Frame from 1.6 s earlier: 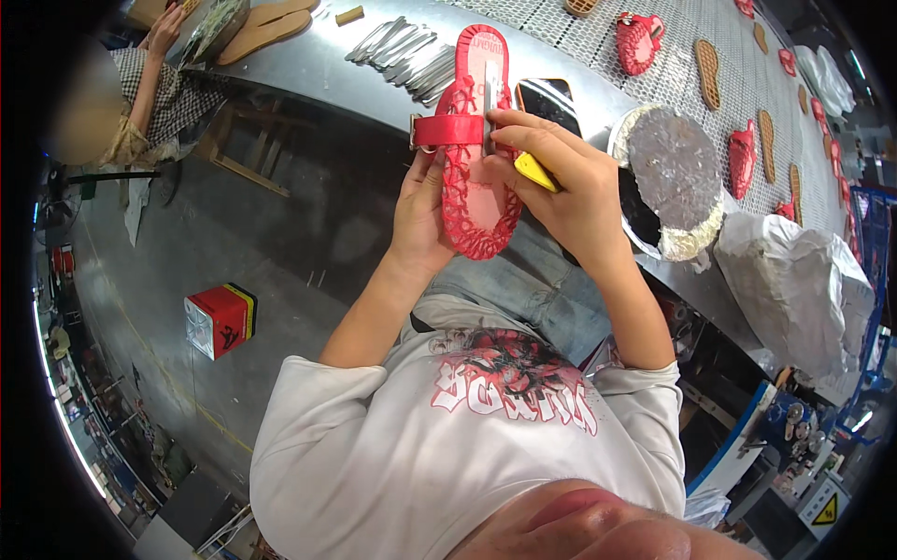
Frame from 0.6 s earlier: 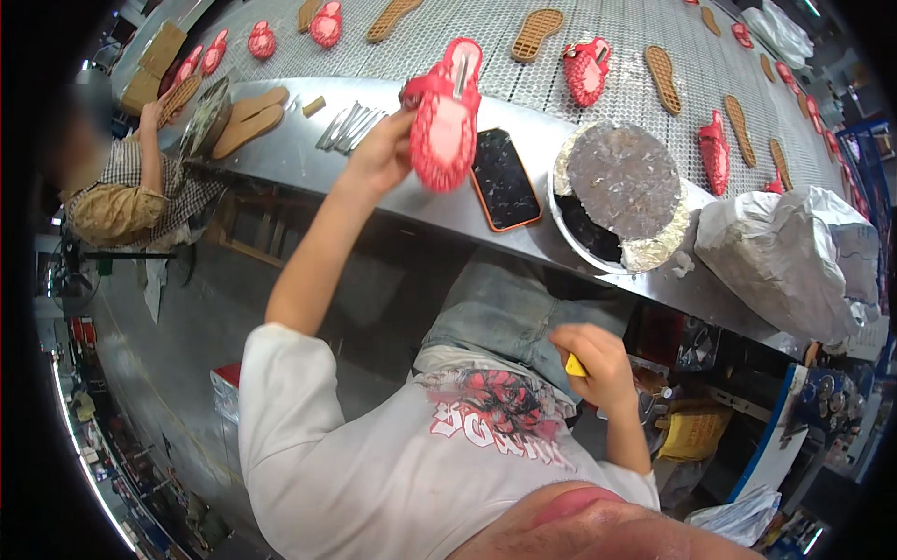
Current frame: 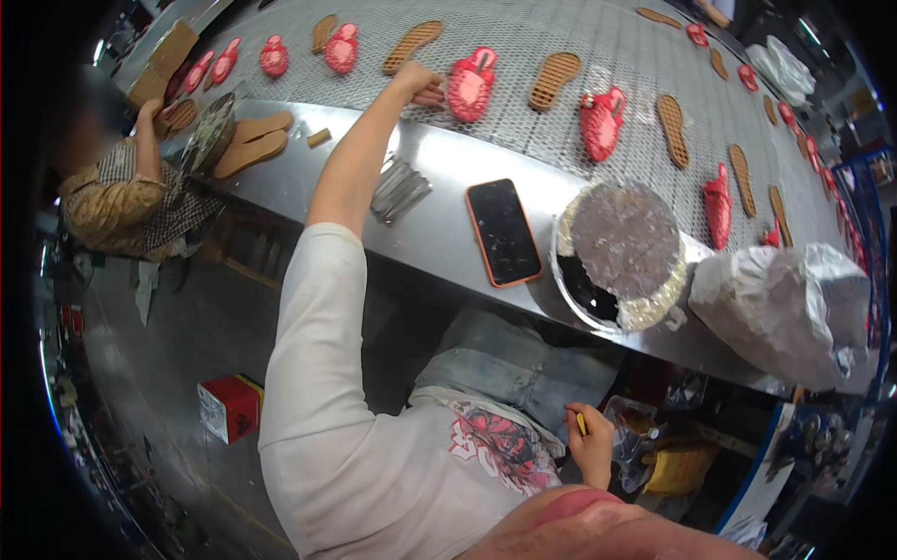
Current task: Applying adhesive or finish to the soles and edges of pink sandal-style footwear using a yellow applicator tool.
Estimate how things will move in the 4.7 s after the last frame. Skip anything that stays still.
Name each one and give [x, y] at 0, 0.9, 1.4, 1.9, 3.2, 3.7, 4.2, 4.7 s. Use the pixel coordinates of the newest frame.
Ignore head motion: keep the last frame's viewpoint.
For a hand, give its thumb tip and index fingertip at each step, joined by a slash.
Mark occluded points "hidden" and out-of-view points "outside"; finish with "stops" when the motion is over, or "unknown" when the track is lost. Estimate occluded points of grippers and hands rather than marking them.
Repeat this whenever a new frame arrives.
yellow applicator brush: [582, 423] [586, 401] [553, 329] [562, 382] [608, 289] [583, 329] [506, 369] [535, 327]
pink buckled sandal: [341, 49] [349, 60] [547, 268] [611, 337] [432, 226] [460, 268] [458, 299] [453, 306]
left hand: [440, 77]/[439, 81] [353, 65]/[354, 74] [495, 329]/[491, 326] [553, 403]/[565, 314] [387, 202]/[442, 185] [423, 220]/[482, 212] [438, 239]/[489, 243] [436, 250]/[482, 252]
right hand: [568, 416]/[570, 412] [561, 393]/[559, 380] [515, 325]/[552, 240] [551, 381]/[562, 293] [600, 291]/[598, 289] [584, 335]/[579, 312] [498, 374]/[493, 354] [521, 350]/[511, 336]

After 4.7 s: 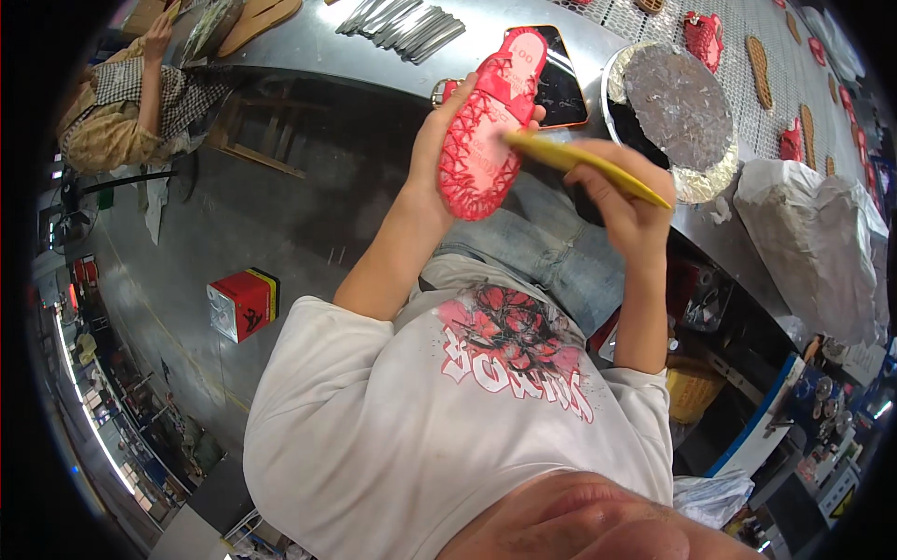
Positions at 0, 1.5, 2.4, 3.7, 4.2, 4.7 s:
yellow applicator brush: [586, 165] [439, 31] [436, 30] [582, 160] [556, 162] [566, 188]
pink buckled sandal: [491, 126] [354, 160] [347, 166] [429, 118] [486, 119] [482, 127]
flat metal strip: hidden hidden hidden [518, 49] [497, 76] [503, 90]
left hand: [472, 78]/[524, 89] [317, 146]/[363, 127] [308, 155]/[352, 130] [366, 108]/[435, 84] [432, 101]/[482, 105] [444, 134]/[475, 116]
right hand: [567, 191]/[557, 172] [446, 19]/[444, 18] [443, 20]/[442, 18] [512, 120]/[524, 112] [505, 145]/[508, 116] [539, 154]/[527, 126]

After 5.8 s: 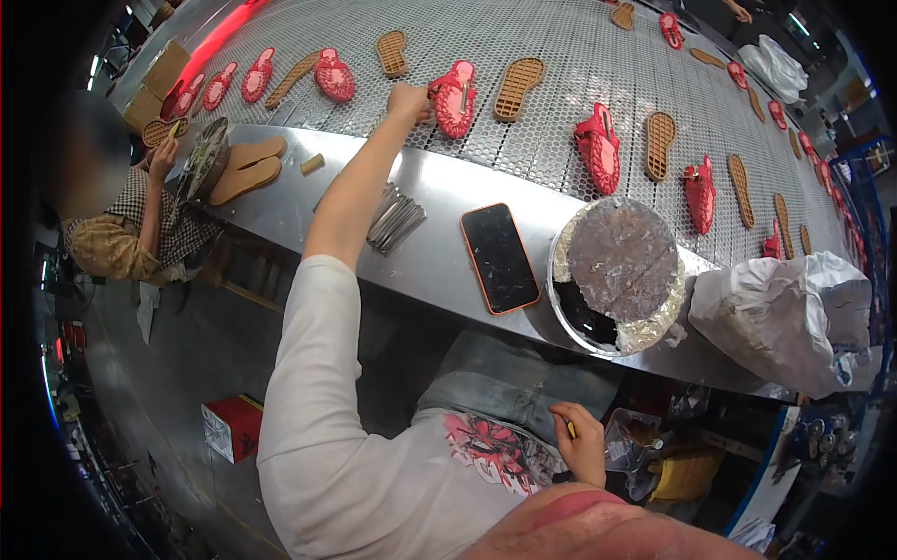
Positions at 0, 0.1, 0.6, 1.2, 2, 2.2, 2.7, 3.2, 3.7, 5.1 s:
yellow applicator brush: [572, 428] [567, 427] [561, 432] [556, 326] [557, 354] [549, 355] [567, 354] [575, 346] [576, 362] [577, 362]
pink buckled sandal: [453, 101] [453, 101] [453, 101] [532, 280] [539, 297] [535, 316] [551, 339] [554, 346] [558, 361] [550, 364]
flat metal strip: [464, 90] [464, 90] [459, 94] [546, 297] [545, 329] [541, 339] [560, 334] [575, 340] [579, 342] [570, 337]
left hand: [436, 87]/[433, 91] [449, 79]/[423, 75] [460, 94]/[435, 74] [464, 311]/[450, 277] [428, 295]/[518, 274] [421, 296]/[526, 264] [498, 292]/[551, 262] [501, 307]/[544, 278] [490, 301]/[537, 293] [492, 304]/[544, 303]
right hand: [557, 419]/[557, 409] [554, 417]/[553, 408] [545, 419]/[544, 410] [529, 310]/[562, 267] [525, 337]/[556, 320] [519, 346]/[551, 325] [536, 337]/[552, 325] [549, 334]/[562, 334] [570, 339]/[583, 326] [551, 349]/[559, 309]

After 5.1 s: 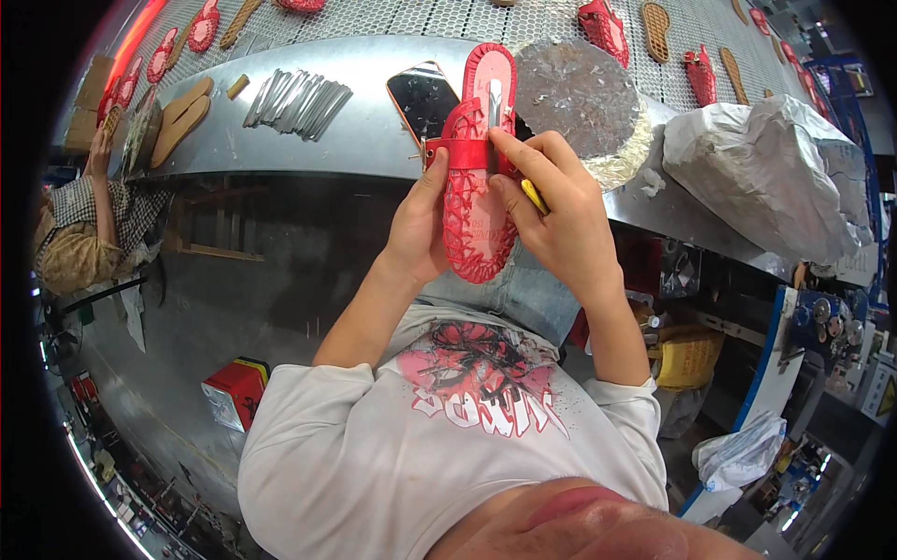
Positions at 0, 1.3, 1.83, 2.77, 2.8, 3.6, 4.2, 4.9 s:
yellow applicator brush: [534, 195] [569, 316] [571, 307] [518, 179] [513, 181] [546, 262] [593, 273] [561, 153]
pink buckled sandal: [479, 165] outside outside stops
pink buckled sandal: [299, 4] [299, 4] outside [450, 64] [459, 80] [458, 114] [353, 96] [370, 96]
flat metal strip: [493, 119] outside outside outside outside outside hidden hidden
left hand: [425, 149]/[486, 141] outside outside [423, 84]/[424, 74] [429, 90]/[434, 81] [410, 119]/[461, 91] [328, 96]/[392, 76] [339, 108]/[391, 77]
right hand: [500, 184]/[497, 131] [549, 299]/[544, 289] [558, 303]/[547, 295] [478, 180]/[529, 99] [472, 186]/[521, 103] [562, 211]/[519, 191] [612, 250]/[587, 253] [562, 146]/[561, 149]

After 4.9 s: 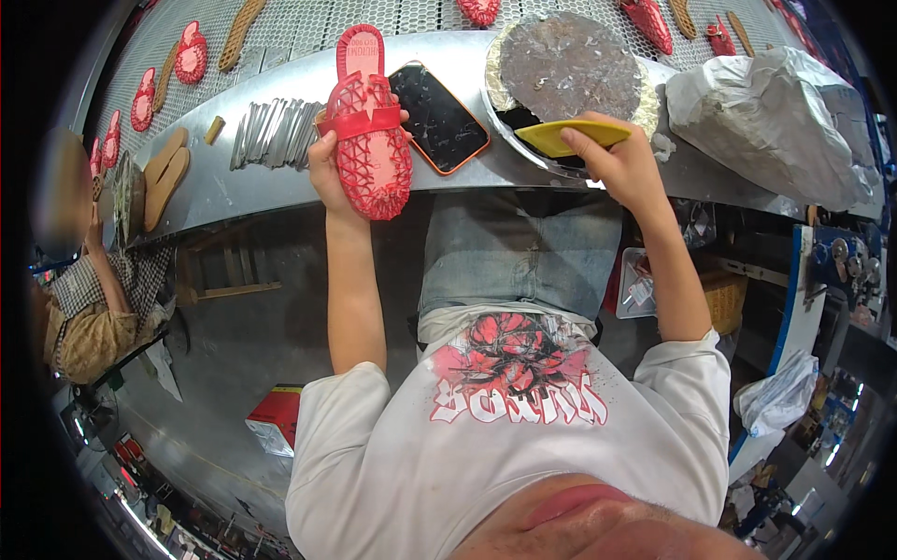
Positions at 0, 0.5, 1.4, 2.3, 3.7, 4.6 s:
yellow applicator brush: [570, 136] [534, 181] [532, 209] [523, 172] [503, 200] [299, 114]
pink buckled sandal: [367, 126] [421, 147] [431, 154] [441, 162] [405, 181] [330, 270]
left hand: [328, 133]/[374, 87] [376, 136]/[434, 107] [384, 140]/[422, 127] [405, 143]/[425, 143] [344, 180]/[373, 169] [290, 295]/[303, 260]
right hand: [571, 129]/[570, 131] [539, 188]/[527, 163] [525, 225]/[514, 206] [521, 178]/[512, 158] [506, 212]/[495, 191] [308, 95]/[306, 92]

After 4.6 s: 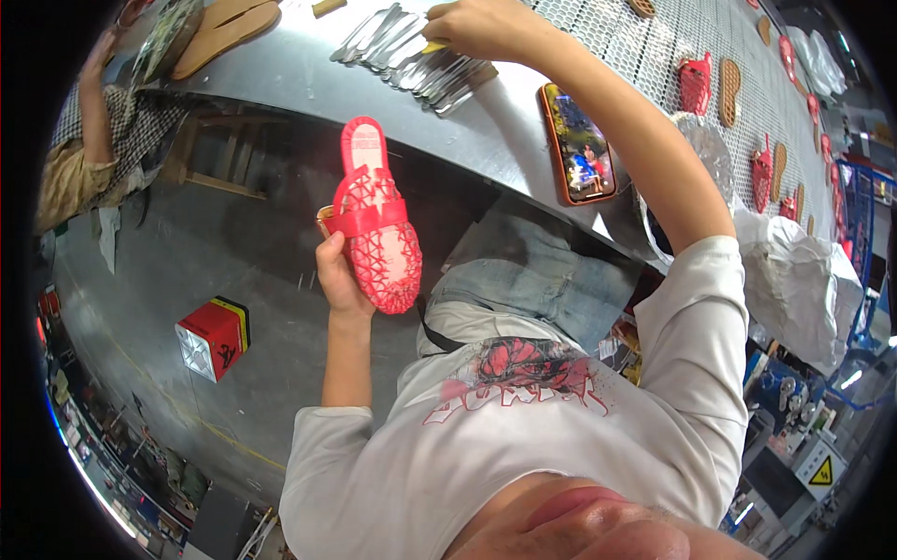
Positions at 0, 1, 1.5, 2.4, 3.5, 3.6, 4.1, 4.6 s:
yellow applicator brush: [436, 46] [619, 91] [645, 274] [646, 284] [625, 340] [632, 344] [659, 353] [646, 283]
pink buckled sandal: [376, 220] [403, 198] [543, 200] [571, 219] [611, 20] stops
pink buckled sandal: outside outside outside outside outside outside outside [695, 222]
flat metal strip: hidden [555, 86] [547, 123] [551, 145] [626, 2] stops
left hand: [331, 232]/[358, 199] [355, 219]/[374, 176] [512, 217]/[547, 183] [551, 222]/[582, 202] outside outside outside [610, 277]/[627, 235]
right hand: [458, 34]/[459, 30] [565, 105]/[563, 94] [616, 236]/[635, 228] [627, 259]/[641, 243] [612, 326]/[608, 325] [618, 327]/[611, 338] [642, 334]/[629, 340] [651, 261]/[651, 200]

